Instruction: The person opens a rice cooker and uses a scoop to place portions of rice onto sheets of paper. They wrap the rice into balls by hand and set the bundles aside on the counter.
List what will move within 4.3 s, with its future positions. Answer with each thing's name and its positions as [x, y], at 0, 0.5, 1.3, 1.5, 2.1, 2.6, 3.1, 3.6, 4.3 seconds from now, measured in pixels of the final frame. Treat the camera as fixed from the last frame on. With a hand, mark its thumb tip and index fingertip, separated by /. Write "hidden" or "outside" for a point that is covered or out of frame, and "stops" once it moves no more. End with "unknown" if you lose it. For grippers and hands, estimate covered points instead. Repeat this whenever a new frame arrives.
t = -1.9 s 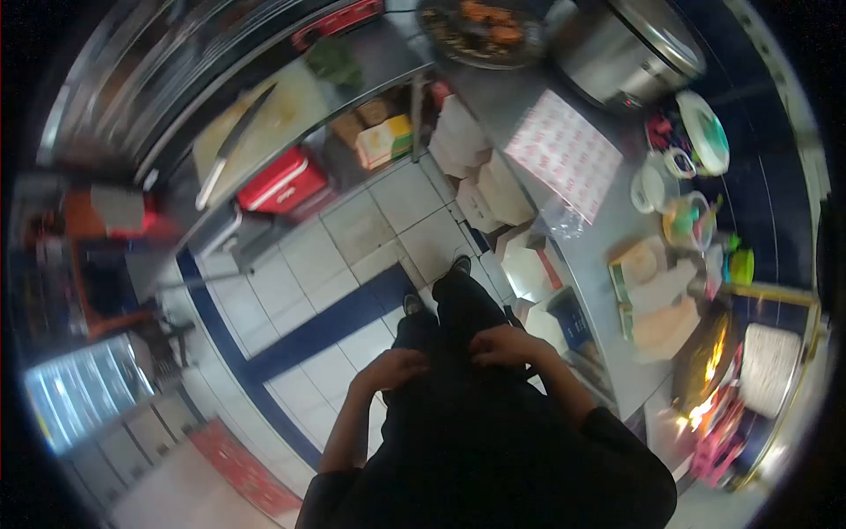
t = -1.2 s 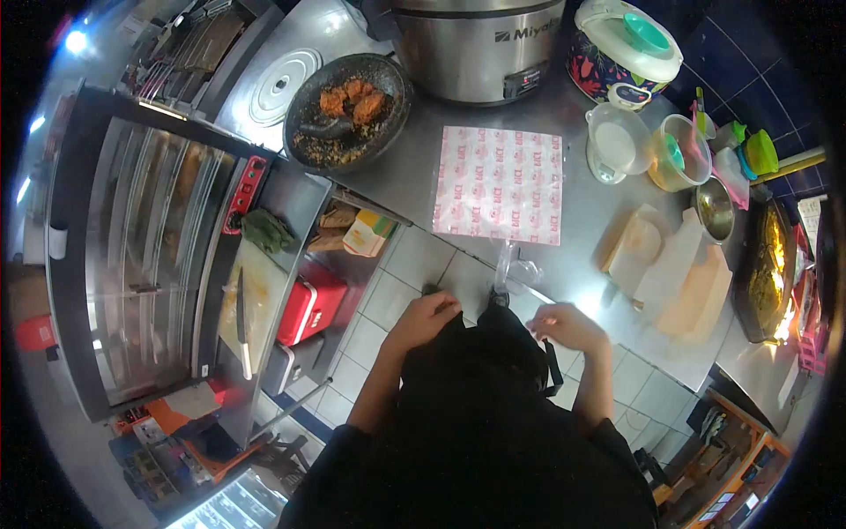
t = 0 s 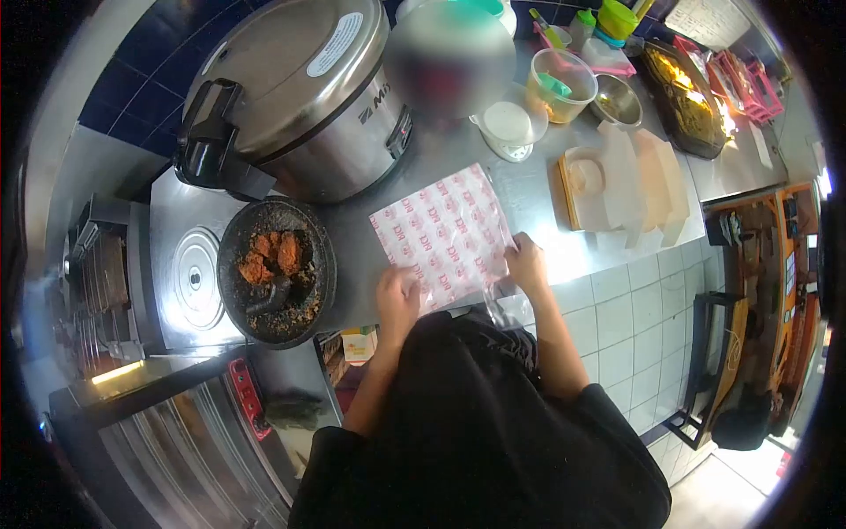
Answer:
stack of pink-printed wrapping papers: [446, 238] [447, 255] [465, 259] [464, 256] [455, 264] [446, 238] [428, 252] [428, 251] [435, 250]
clear plastic bag: [455, 250] [454, 262] [469, 257] [468, 254] [460, 265] [445, 242] [430, 254] stops
left hand: [423, 282]/[411, 267] [442, 190]/[430, 174] [477, 171]/[473, 178] [472, 167]/[466, 172] [482, 198]/[473, 192] [477, 259]/[467, 237] [475, 233]/[478, 227] [476, 213]/[474, 212] [386, 190]/[389, 194]
right hand: [508, 244]/[512, 237] [504, 242]/[498, 222] [519, 241]/[517, 232] [521, 238]/[518, 227] [505, 237]/[502, 223] [505, 220]/[503, 223] [491, 224]/[494, 218] [483, 225]/[485, 217] [488, 228]/[490, 222]

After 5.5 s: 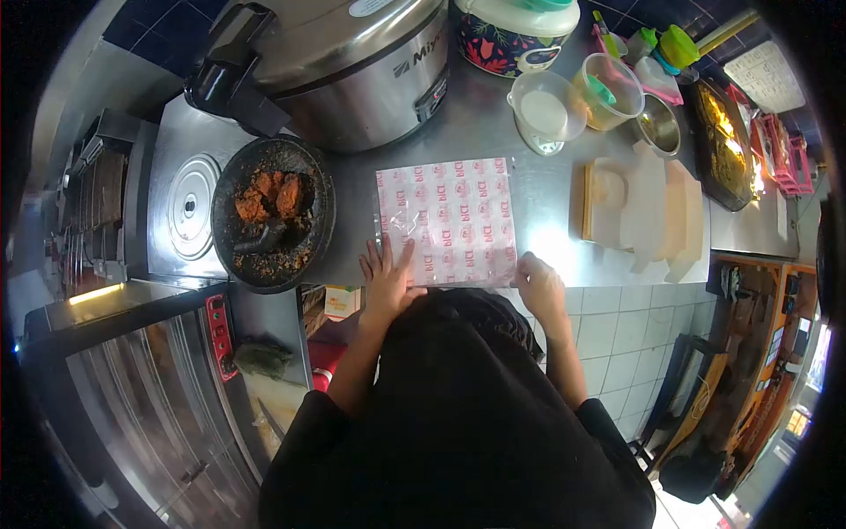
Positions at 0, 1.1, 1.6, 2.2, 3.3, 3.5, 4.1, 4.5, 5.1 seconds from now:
stack of pink-printed wrapping papers: [446, 224] [438, 224] [436, 224] [435, 223] [438, 226] [438, 226] [443, 213] [453, 213] [610, 247]
left hand: [429, 284]/[407, 239] [399, 276]/[377, 242] [406, 261]/[392, 239] [408, 262]/[389, 238] [375, 245]/[370, 243] [378, 250]/[380, 252] [366, 241]/[366, 239] [366, 219]/[367, 216] [374, 220]/[374, 227]
right hand: [513, 275]/[520, 260] [498, 266]/[503, 262] [486, 249]/[502, 247] [489, 244]/[504, 244] [490, 234]/[498, 232] [487, 239]/[486, 235] [498, 230]/[494, 223] [506, 246]/[498, 243] [684, 316]/[680, 301]

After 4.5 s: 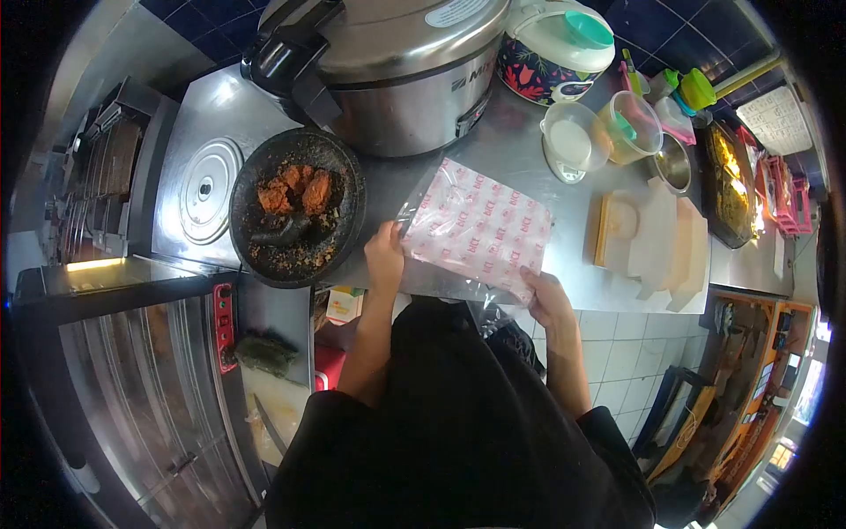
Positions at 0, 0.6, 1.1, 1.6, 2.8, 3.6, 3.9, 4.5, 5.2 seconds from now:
stack of pink-printed wrapping papers: [478, 229] [627, 272] [467, 227] [470, 237] [464, 224] stops
large steel rice cooker lid: [390, 33] [390, 33] [390, 33] [390, 33] [390, 33] [387, 5] outside outside outside
left hand: [395, 225]/[396, 222] [401, 227]/[400, 234] [405, 262]/[408, 259] [400, 265]/[403, 271] [399, 237]/[386, 234] [375, 215]/[376, 214] [388, 196]/[387, 195] [408, 215]/[409, 216] [421, 215]/[421, 210]
right hand: [527, 265]/[518, 262] [689, 337]/[685, 325] [512, 249]/[508, 251] [514, 269]/[522, 269] [519, 121]/[524, 117] [289, 30]/[243, 45] [279, 15]/[233, 37] unknown

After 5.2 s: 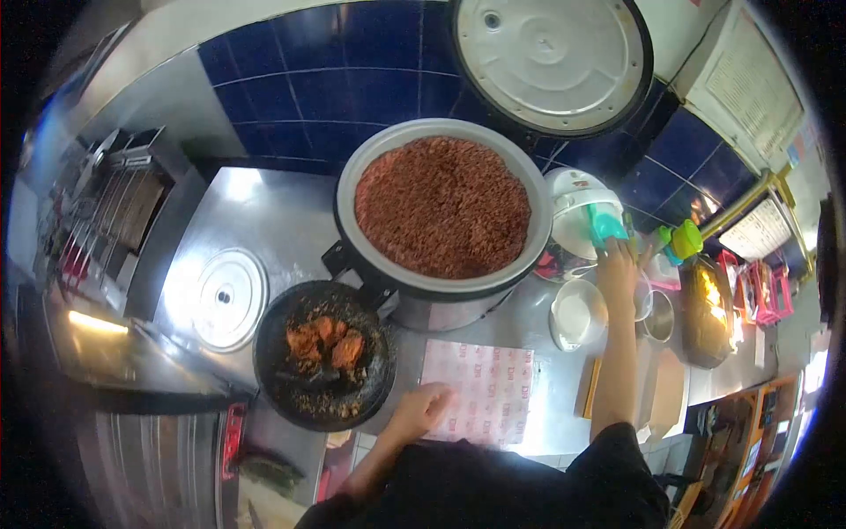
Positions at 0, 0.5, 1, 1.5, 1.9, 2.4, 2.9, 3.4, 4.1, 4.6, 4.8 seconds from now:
teal plastic rice scoop: [608, 230] [539, 437] [482, 195] [456, 148] [465, 183] [476, 245] [465, 247] [429, 268] [479, 398] [478, 399] [473, 401]
round portion of red rice: hidden hidden hidden hidden hidden hidden [473, 250] [442, 262] hidden hidden hidden
left hand: [451, 395]/[449, 388] [493, 415]/[491, 380] [446, 230]/[434, 203] [439, 148]/[429, 142] [454, 187]/[443, 179] [462, 253]/[450, 247] [447, 248]/[428, 247] [422, 297]/[413, 319] [461, 415]/[460, 396] [453, 427]/[475, 409] [444, 428]/[467, 410]
right hand: [596, 256]/[606, 242] [581, 435]/[585, 433] [524, 331]/[566, 282] [481, 325]/[529, 272] [483, 324]/[528, 272] [490, 322]/[528, 272] [494, 320]/[529, 271] [518, 399]/[543, 385] [514, 402]/[518, 409] [516, 416]/[529, 404] [491, 449]/[493, 426]

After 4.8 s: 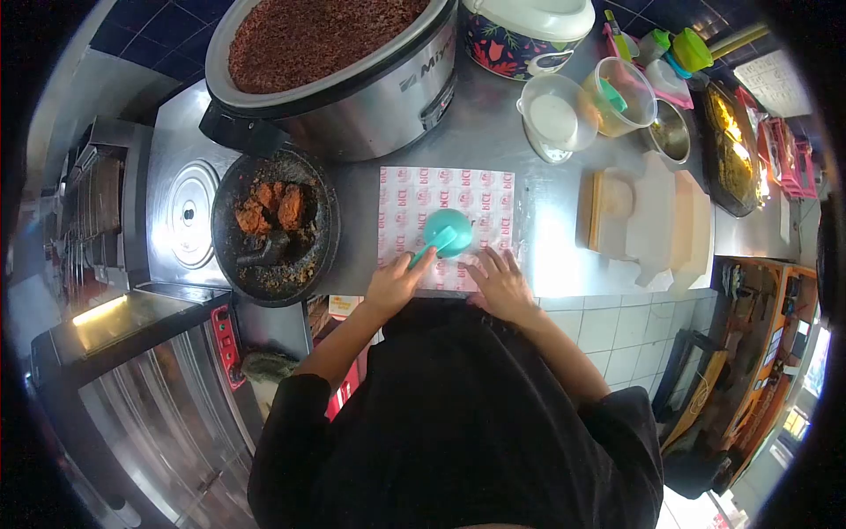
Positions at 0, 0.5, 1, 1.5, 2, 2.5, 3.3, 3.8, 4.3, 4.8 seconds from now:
teal plastic rice scoop: [446, 234] [444, 236] [442, 235] [333, 71] [281, 56] stops
left hand: [413, 272]/[432, 246] [407, 274]/[430, 249] [408, 270]/[428, 247] [309, 176]/[285, 132] [382, 255]/[382, 245] [370, 278]/[371, 274] [402, 274]/[398, 263] [404, 262]/[405, 258] [404, 229]/[393, 220] [466, 224]/[454, 181]
right hand: [474, 292]/[469, 262] [474, 293]/[471, 265] [475, 292]/[472, 266] [478, 292]/[472, 266] [477, 292]/[473, 267] [476, 290]/[470, 270] [477, 286]/[476, 279] [491, 271]/[495, 262] [499, 227]/[509, 240] [499, 250]/[506, 253]

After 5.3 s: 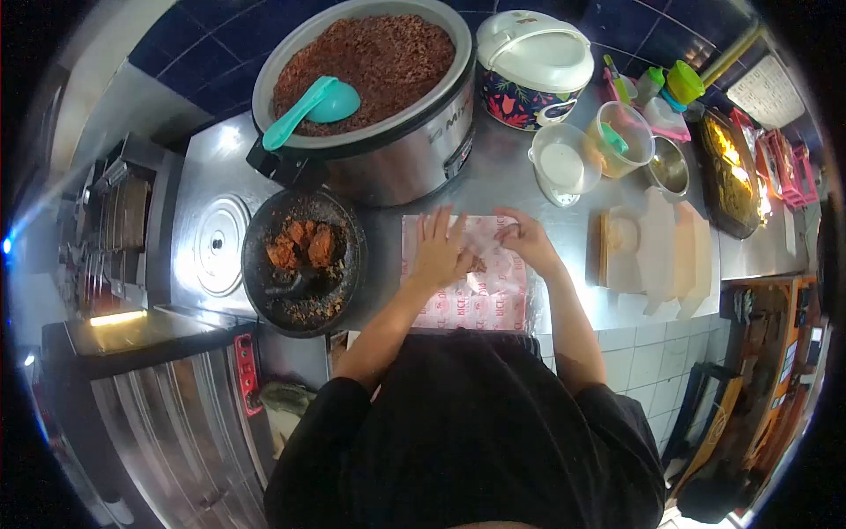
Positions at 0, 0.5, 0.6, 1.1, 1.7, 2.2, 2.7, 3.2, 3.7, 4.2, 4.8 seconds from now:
single pink-printed wrapping sheet: [473, 254] [470, 256] [467, 261] [464, 269] [464, 273] [466, 272] [462, 268] [465, 274] [472, 252] [492, 282] [560, 240]
left hand: [476, 248]/[463, 215] [449, 253]/[455, 246] [451, 269]/[457, 259] [451, 287]/[458, 270] [432, 290]/[434, 281] [432, 293]/[434, 279] [437, 262]/[437, 250] [442, 286]/[443, 266] [449, 265]/[449, 254] [471, 295]/[482, 280] [455, 273]/[456, 257]
right hand: [503, 237]/[501, 206] [462, 308]/[455, 290] [464, 306]/[457, 284] [477, 286]/[468, 267] [507, 275]/[500, 268] [504, 279]/[494, 269] [493, 258]/[494, 251] [491, 282]/[490, 267] [490, 258]/[478, 252] [497, 243]/[479, 260] [576, 212]/[577, 220]

